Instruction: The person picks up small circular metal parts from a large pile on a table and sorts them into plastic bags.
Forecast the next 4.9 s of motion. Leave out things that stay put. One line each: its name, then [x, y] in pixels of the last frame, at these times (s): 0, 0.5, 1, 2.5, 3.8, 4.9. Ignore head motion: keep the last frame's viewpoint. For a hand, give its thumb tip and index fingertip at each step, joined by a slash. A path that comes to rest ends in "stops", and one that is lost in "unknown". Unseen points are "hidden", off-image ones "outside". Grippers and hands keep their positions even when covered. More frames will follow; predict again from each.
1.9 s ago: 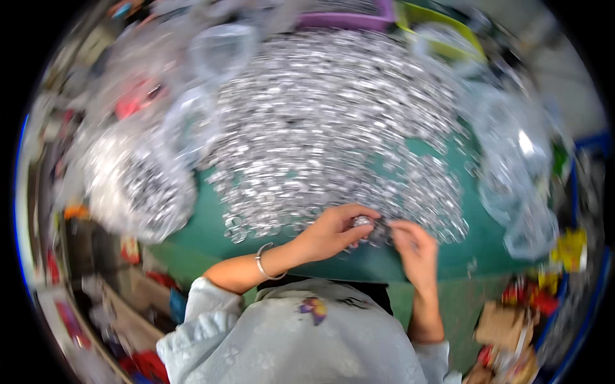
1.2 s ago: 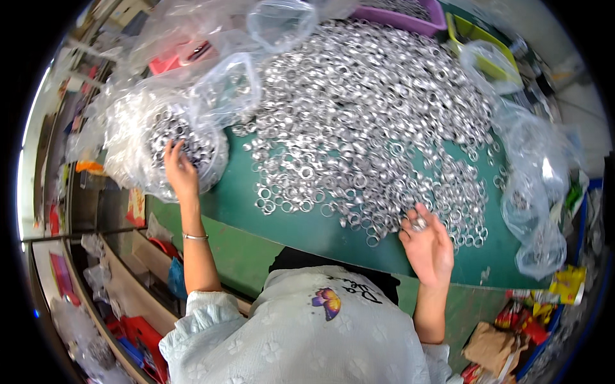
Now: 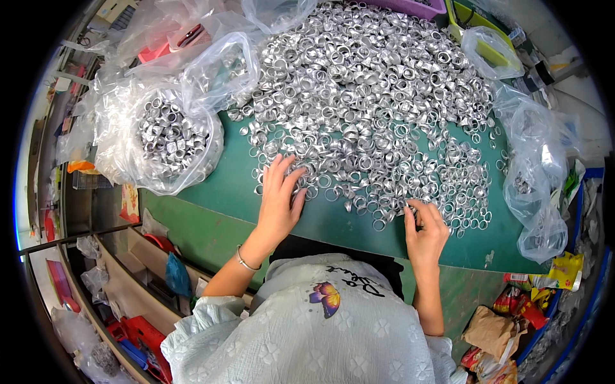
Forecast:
few silver metal rings: hidden hidden hidden [348, 141] [390, 116] [390, 147]
handful of silver metal rings: hidden hidden hidden [246, 138] [281, 139] hidden
left hand: [303, 191]/[306, 173] [336, 212]/[343, 205] [271, 158]/[268, 143] [251, 134]/[248, 127] [278, 124]/[290, 120] [322, 158]/[334, 146]
right hand: [407, 210]/[411, 202] [390, 214]/[393, 209] [371, 198]/[365, 198] [339, 126]/[344, 138] [373, 115]/[379, 112] [379, 145]/[376, 140]

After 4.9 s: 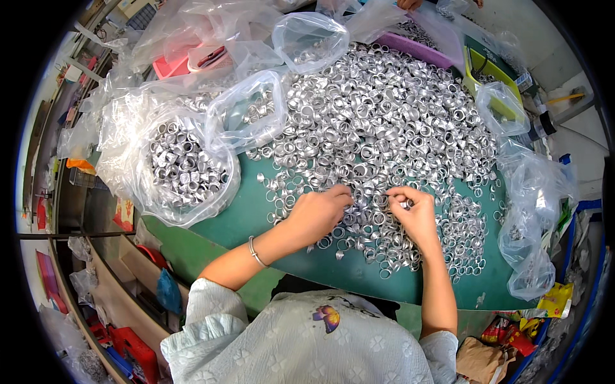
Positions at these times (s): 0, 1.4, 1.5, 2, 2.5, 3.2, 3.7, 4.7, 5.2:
few silver metal rings: [401, 202] hidden hidden [414, 187] [445, 235] hidden hidden hidden hidden
handful of silver metal rings: hidden [314, 199] [312, 204] [318, 213] [328, 235] [329, 226] [341, 235] hidden hidden
left hand: [337, 208]/[350, 198] [328, 197]/[336, 188] [327, 199]/[335, 191] [334, 204]/[342, 201] [347, 214]/[354, 211] [334, 200]/[351, 200] [337, 212]/[356, 205] [186, 99]/[186, 90] [215, 58]/[213, 58]
right hand: [391, 200]/[388, 194] [349, 169]/[359, 169] [346, 169]/[355, 171] [419, 170]/[413, 172] [454, 220]/[447, 217] [520, 240]/[524, 232] [403, 260]/[402, 248] [392, 254]/[390, 247] [394, 246]/[392, 240]

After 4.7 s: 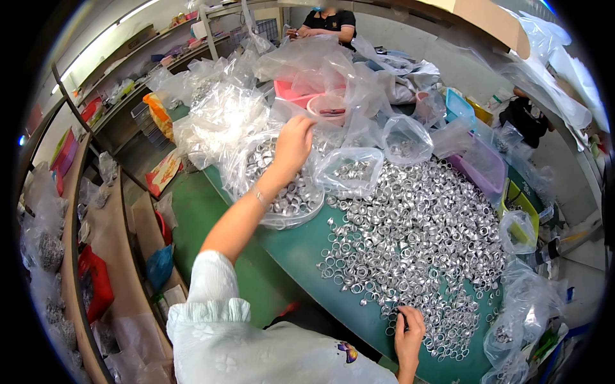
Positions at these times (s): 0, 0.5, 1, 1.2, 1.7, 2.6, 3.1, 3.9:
smartphone in a red case: [332, 112] [328, 110] [335, 78] [333, 89] [361, 63] [451, 296] [433, 285] [346, 154]
left hand: [308, 131]/[312, 125] [327, 112]/[325, 110] [328, 79]/[327, 77] [327, 83]/[327, 79] [339, 57]/[345, 49] [396, 308]/[410, 299] [384, 309]/[399, 293] [319, 176]/[331, 171]
right hand: [401, 317]/[401, 310] [404, 311]/[404, 306] [403, 305]/[403, 301] [401, 302]/[401, 298] [403, 296]/[401, 283] [478, 309]/[464, 270] [464, 296]/[438, 259] [400, 303]/[394, 293]

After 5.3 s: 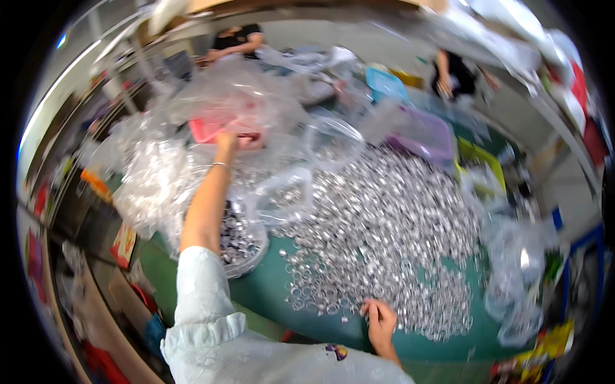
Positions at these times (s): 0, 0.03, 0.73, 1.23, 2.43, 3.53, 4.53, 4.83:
smartphone in a red case: [246, 139] [261, 140] [250, 138] stops
handful of silver metal rings: hidden hidden hidden hidden [463, 294] hidden hidden [454, 242]
left hand: [242, 128]/[247, 122] [257, 129]/[262, 122] [379, 270]/[390, 253] [377, 289]/[382, 286] [372, 274]/[378, 267] [401, 242]/[405, 236] [397, 238]/[404, 235] [404, 236]/[409, 232]
right hand: [371, 307]/[366, 304] [375, 308]/[371, 305] [395, 291]/[407, 273] [393, 310]/[398, 292] [465, 288]/[462, 288] [443, 238]/[447, 236] [435, 231]/[436, 229] [458, 233]/[452, 234]

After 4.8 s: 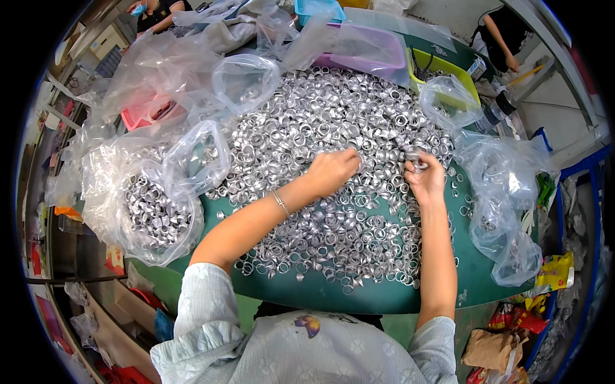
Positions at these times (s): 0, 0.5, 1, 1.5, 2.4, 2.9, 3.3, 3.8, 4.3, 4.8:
handful of silver metal rings: [417, 163] [416, 176] [415, 190] [395, 202] [347, 228] [240, 229] [145, 202] hidden hidden hidden
few silver metal rings: hidden [326, 189] [327, 172] [327, 156] [342, 238] [240, 229] [142, 203] hidden hidden hidden
left hand: [351, 165]/[356, 159] [337, 168]/[336, 177] [331, 158]/[328, 154] [335, 138]/[344, 139] [335, 212]/[351, 207] [242, 224]/[250, 205] [143, 199]/[135, 194] [162, 194]/[147, 183] [198, 204]/[191, 191] [271, 211]/[276, 202]
right hand: [421, 152]/[413, 154] [398, 179]/[406, 178] [417, 163]/[411, 166] [386, 143]/[389, 132] [357, 203]/[358, 196] [229, 236]/[224, 212] [156, 221]/[155, 198] [209, 256]/[195, 238] [322, 188]/[325, 173] [343, 226]/[337, 224]

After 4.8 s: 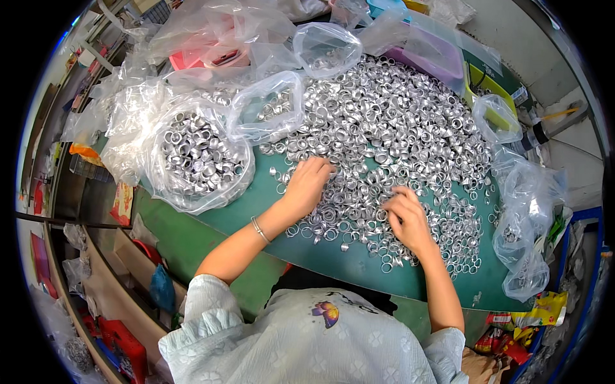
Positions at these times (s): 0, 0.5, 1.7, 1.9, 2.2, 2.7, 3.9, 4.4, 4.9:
handful of silver metal rings: hidden hidden hidden hidden hidden hidden [422, 172] [411, 144] [421, 163]
left hand: [324, 177]/[332, 170] [327, 180]/[336, 172] [338, 174]/[356, 166] [357, 166]/[367, 162] [364, 169]/[367, 166] [365, 157]/[366, 148] [354, 146]/[356, 160] [362, 122]/[369, 112] [376, 116]/[381, 116]
right hand: [393, 206]/[389, 202] [376, 190]/[378, 178] [389, 174]/[389, 170] [377, 179]/[379, 173] [384, 177]/[384, 169] [383, 159]/[384, 152] [424, 157]/[420, 151] [397, 140]/[397, 130] [426, 151]/[415, 136]

